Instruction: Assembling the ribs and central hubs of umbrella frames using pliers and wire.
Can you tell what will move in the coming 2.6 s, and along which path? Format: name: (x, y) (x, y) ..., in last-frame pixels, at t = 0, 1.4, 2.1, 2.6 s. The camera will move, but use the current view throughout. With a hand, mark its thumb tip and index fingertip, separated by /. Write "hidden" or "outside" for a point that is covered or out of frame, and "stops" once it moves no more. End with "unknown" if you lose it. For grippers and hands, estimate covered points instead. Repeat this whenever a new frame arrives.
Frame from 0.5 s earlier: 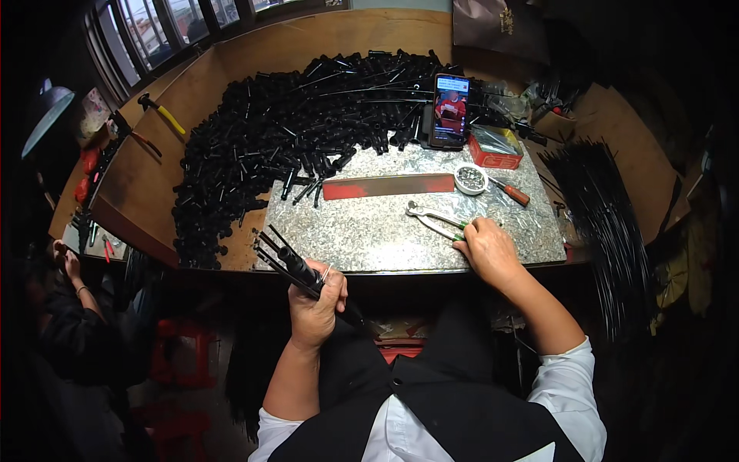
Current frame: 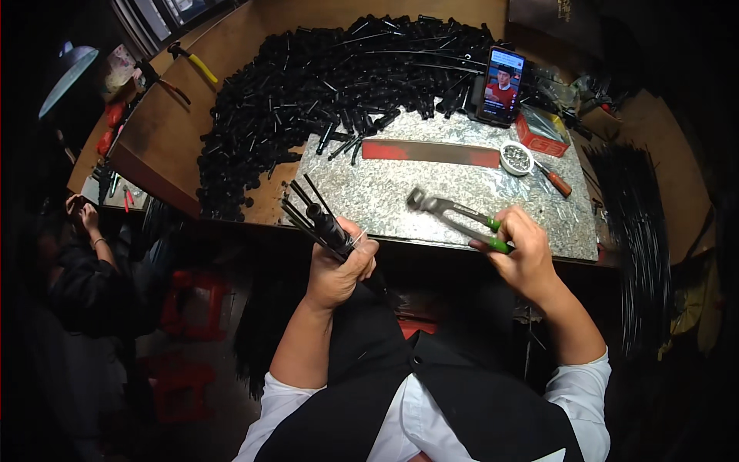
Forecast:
green-handled pliers: (460, 218) (420, 265) (437, 291) (434, 275)
black umbrella rib and hub assembly: (330, 233) (350, 237) (365, 244) (366, 238)
left hand: (374, 246)/(356, 241) (397, 273)/(386, 242) (396, 289)/(397, 247) (407, 282)/(393, 240)
right hand: (482, 241)/(505, 232) (454, 299)/(453, 282) (461, 301)/(461, 307) (459, 306)/(449, 276)

